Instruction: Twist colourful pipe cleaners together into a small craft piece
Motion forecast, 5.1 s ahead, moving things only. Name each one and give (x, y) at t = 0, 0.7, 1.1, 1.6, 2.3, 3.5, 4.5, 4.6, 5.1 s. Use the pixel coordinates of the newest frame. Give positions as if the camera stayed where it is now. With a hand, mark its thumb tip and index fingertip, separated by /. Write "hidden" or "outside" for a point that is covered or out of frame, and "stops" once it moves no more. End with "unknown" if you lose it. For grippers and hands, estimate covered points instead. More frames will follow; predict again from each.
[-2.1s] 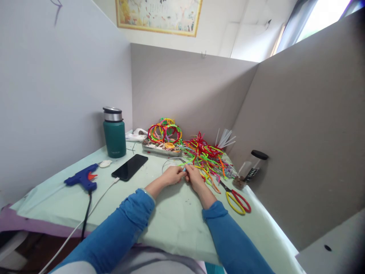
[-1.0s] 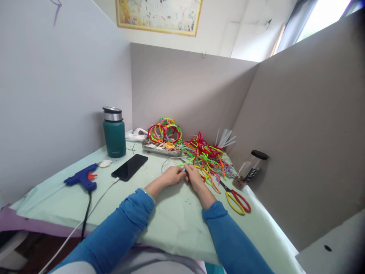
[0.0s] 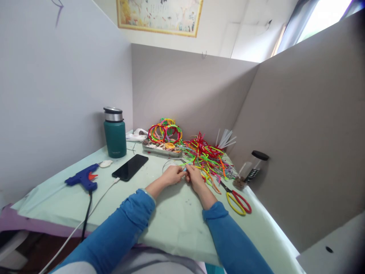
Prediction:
right hand: (186, 164)/(186, 171) (187, 163)/(187, 170) (184, 165)/(186, 172) (184, 164)/(186, 172) (184, 165)/(186, 172) (183, 165)/(185, 172) (193, 162)/(191, 167) (201, 162)/(199, 164) (211, 158)/(210, 160)

